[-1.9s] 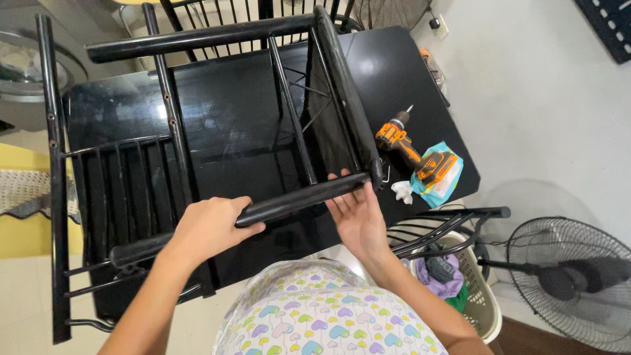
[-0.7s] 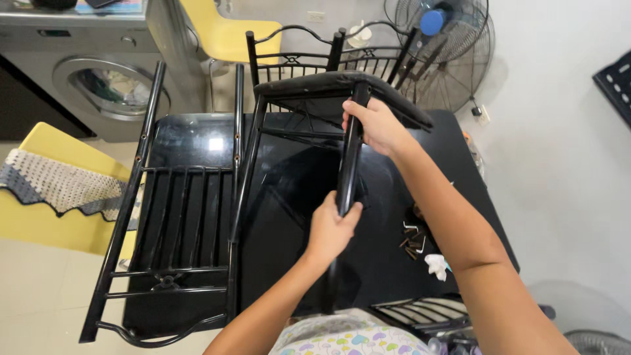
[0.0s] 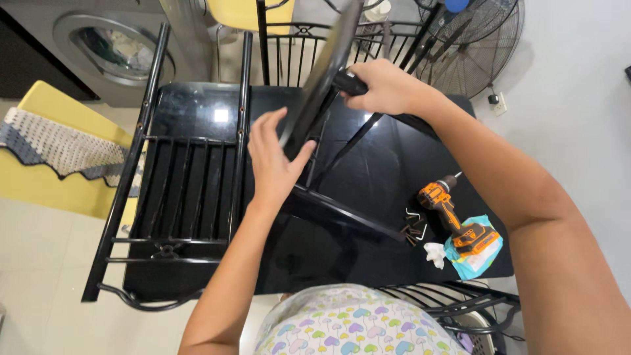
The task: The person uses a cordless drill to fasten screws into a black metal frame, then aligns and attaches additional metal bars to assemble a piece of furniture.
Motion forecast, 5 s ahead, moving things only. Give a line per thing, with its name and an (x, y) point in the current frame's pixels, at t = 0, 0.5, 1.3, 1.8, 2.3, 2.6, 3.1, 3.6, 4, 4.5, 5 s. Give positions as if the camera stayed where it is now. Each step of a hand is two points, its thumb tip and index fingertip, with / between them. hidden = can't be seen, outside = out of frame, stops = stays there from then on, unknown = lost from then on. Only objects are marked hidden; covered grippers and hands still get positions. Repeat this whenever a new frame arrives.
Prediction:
black chair seat with metal leg frame: (337, 133) (336, 146) (343, 137) (358, 139) (358, 139) (358, 139) (358, 139) (340, 137) (317, 123) (283, 86) (269, 60)
small dark screw: hidden hidden hidden hidden hidden hidden hidden (392, 207) (313, 135) (261, 37) outside
left hand: (313, 145)/(284, 110) (321, 167)/(288, 136) (322, 185)/(295, 163) (330, 182)/(329, 177) (388, 215)/(396, 219) (388, 225)/(398, 224) (354, 210)/(357, 212) (313, 179)/(279, 164) (295, 162)/(264, 139) (267, 106)/(234, 58) (252, 67)/(220, 6)
right hand: (350, 104)/(349, 93) (334, 153)/(330, 130) (334, 182)/(333, 164) (418, 158)/(422, 129) (430, 195)/(432, 189) (409, 204)/(416, 207) (412, 201)/(416, 201) (393, 203)/(392, 194) (321, 132)/(326, 121) (263, 22)/(269, 12) outside

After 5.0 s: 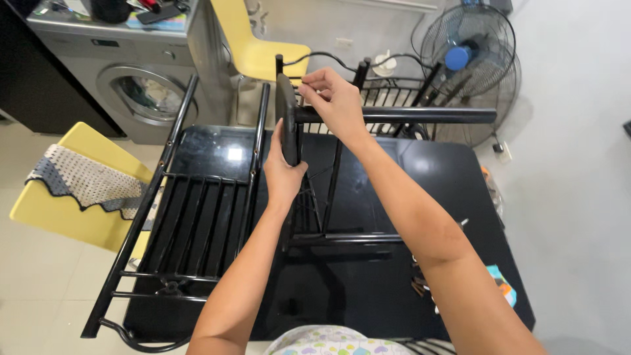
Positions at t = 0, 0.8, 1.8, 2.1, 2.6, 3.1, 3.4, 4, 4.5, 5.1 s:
black chair seat with metal leg frame: (325, 166) (324, 159) (329, 158) (330, 159) (334, 157) (334, 158) (337, 161) (335, 162) (337, 159) (340, 160)
small dark screw: (302, 99) (295, 82) (299, 88) (298, 88) (299, 88) hidden hidden hidden hidden hidden
left hand: (303, 163)/(280, 119) (298, 154)/(273, 109) (299, 151)/(299, 112) (300, 152)/(299, 113) (300, 152)/(302, 112) (302, 146)/(300, 116) (304, 160)/(302, 124) (300, 167)/(297, 134) (301, 149)/(295, 116) (302, 152)/(301, 109)
right hand: (302, 89)/(308, 81) (294, 66)/(297, 63) (299, 78)/(305, 76) (300, 82)/(304, 79) (301, 83)/(308, 80) (306, 83)/(313, 81) (307, 89)/(313, 85) (302, 100)/(309, 97) (303, 97)/(300, 74) (303, 85)/(304, 83)

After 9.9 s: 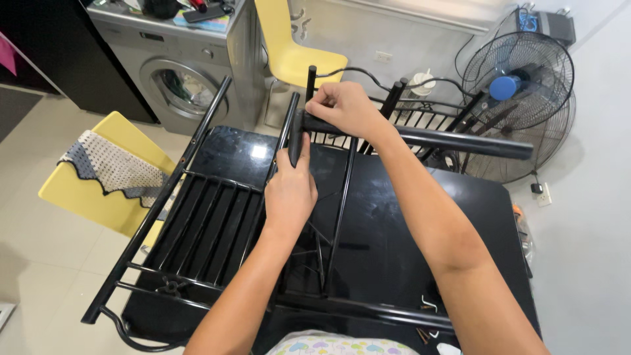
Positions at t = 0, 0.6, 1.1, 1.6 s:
left hand: (305, 173)/(305, 134) (306, 167)/(283, 135) (307, 169)/(287, 142) (309, 181)/(284, 155)
right hand: (311, 107)/(319, 110) (310, 109)/(309, 107) (307, 111)/(311, 113) (327, 159)/(336, 134)

